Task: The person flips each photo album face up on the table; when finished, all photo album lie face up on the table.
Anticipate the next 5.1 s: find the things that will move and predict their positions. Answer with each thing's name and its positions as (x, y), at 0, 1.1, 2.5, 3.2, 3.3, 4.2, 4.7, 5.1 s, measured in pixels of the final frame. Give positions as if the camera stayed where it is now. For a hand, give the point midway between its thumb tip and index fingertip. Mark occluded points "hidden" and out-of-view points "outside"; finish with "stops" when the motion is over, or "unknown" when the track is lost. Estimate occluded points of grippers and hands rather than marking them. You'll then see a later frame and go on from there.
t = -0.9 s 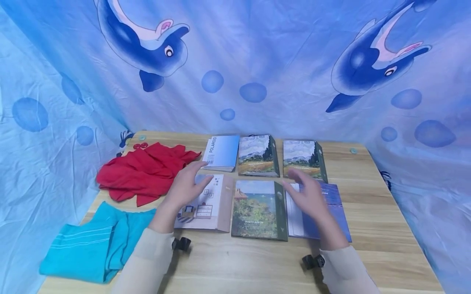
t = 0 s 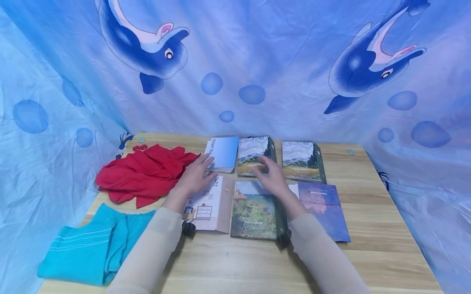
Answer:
blue Polaroid photo album: (221, 154) (221, 154) (221, 152) (220, 152) (220, 152) (220, 146) (226, 143) (227, 142)
left hand: (210, 166) (214, 157) (218, 161) (215, 160) (214, 159) (215, 153) (219, 151) (220, 150)
right hand: (251, 163) (237, 157) (226, 164) (226, 162) (226, 162) (224, 154) stops

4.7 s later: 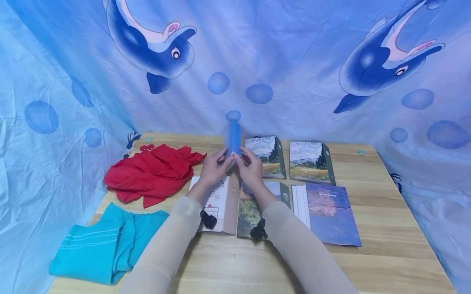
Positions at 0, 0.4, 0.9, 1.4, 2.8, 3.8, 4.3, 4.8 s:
blue Polaroid photo album: (233, 143) (234, 142) (231, 143) (228, 144) (224, 151) stops
left hand: (225, 151) (226, 150) (222, 149) (219, 149) (206, 154) (220, 157) (237, 161) (245, 162)
right hand: (232, 151) (233, 151) (231, 152) (227, 154) (227, 164) (235, 159) (250, 156) (268, 153)

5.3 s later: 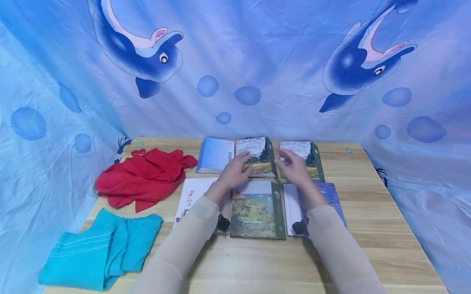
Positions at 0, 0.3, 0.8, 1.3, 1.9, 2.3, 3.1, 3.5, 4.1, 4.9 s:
wheat field painting photo album: (255, 157) (255, 157) (255, 156) (255, 156) (255, 154) (257, 151) (265, 147) (265, 146) (262, 145) (256, 146)
left hand: (249, 161) (256, 163) (257, 168) (256, 168) (255, 165) (258, 162) (260, 158) (258, 156) (255, 154) (248, 154)
right hand: (274, 155) (276, 161) (269, 169) (267, 168) (267, 165) (267, 164) (269, 156) (265, 155) (262, 155) (257, 163)

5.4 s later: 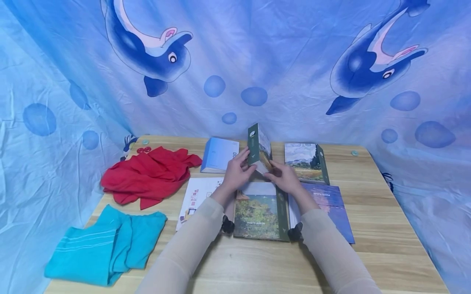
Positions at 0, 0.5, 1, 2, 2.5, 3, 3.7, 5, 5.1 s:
wheat field painting photo album: (260, 148) (261, 149) (263, 155) stops
left hand: (250, 157) (250, 160) (248, 162) (255, 160) (274, 165) (292, 171) (302, 174) (296, 172) (296, 172)
right hand: (263, 167) (265, 169) (266, 174) (283, 163) (308, 164) (320, 170) (320, 176) (322, 175) (324, 174)

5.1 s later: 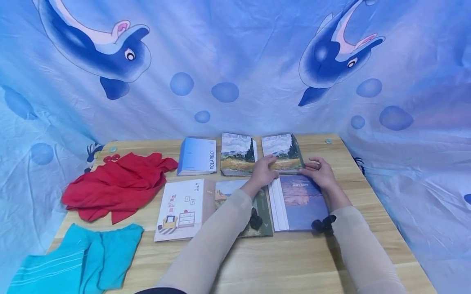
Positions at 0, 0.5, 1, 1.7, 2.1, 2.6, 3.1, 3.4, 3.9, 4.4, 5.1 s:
wheat field painting photo album: (283, 154) (284, 152) (286, 149) (291, 143) (294, 140) (286, 142) (280, 145) (279, 151) (279, 154) stops
left hand: (274, 166) (275, 167) (282, 163) (290, 157) (289, 152) (283, 150) (271, 153) (267, 157) (268, 163) (261, 159) (236, 165)
right hand: (301, 165) (296, 163) (299, 159) (301, 152) (298, 150) (289, 158) (286, 165) (290, 166) (293, 166) (292, 163) (267, 169)

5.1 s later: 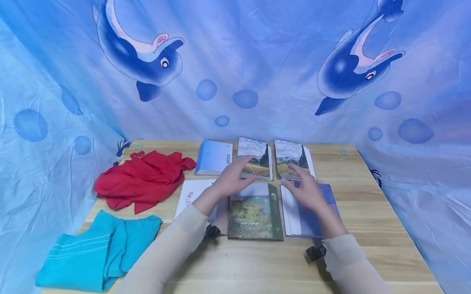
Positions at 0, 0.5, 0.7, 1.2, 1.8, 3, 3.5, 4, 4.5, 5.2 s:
white and pink cartoon photo album: (202, 207) (202, 207) (202, 207) (202, 207) (202, 206) (210, 197) (218, 191) (218, 189) (215, 188) (213, 192)
left hand: (252, 166) (220, 185) (209, 192) (204, 210) (206, 222) (206, 211) (207, 207) (208, 206) (205, 207) (200, 207)
right hand: (282, 172) (268, 181) (264, 185) (243, 199) (224, 210) (218, 209) (219, 207) (218, 207) (215, 208) (215, 211)

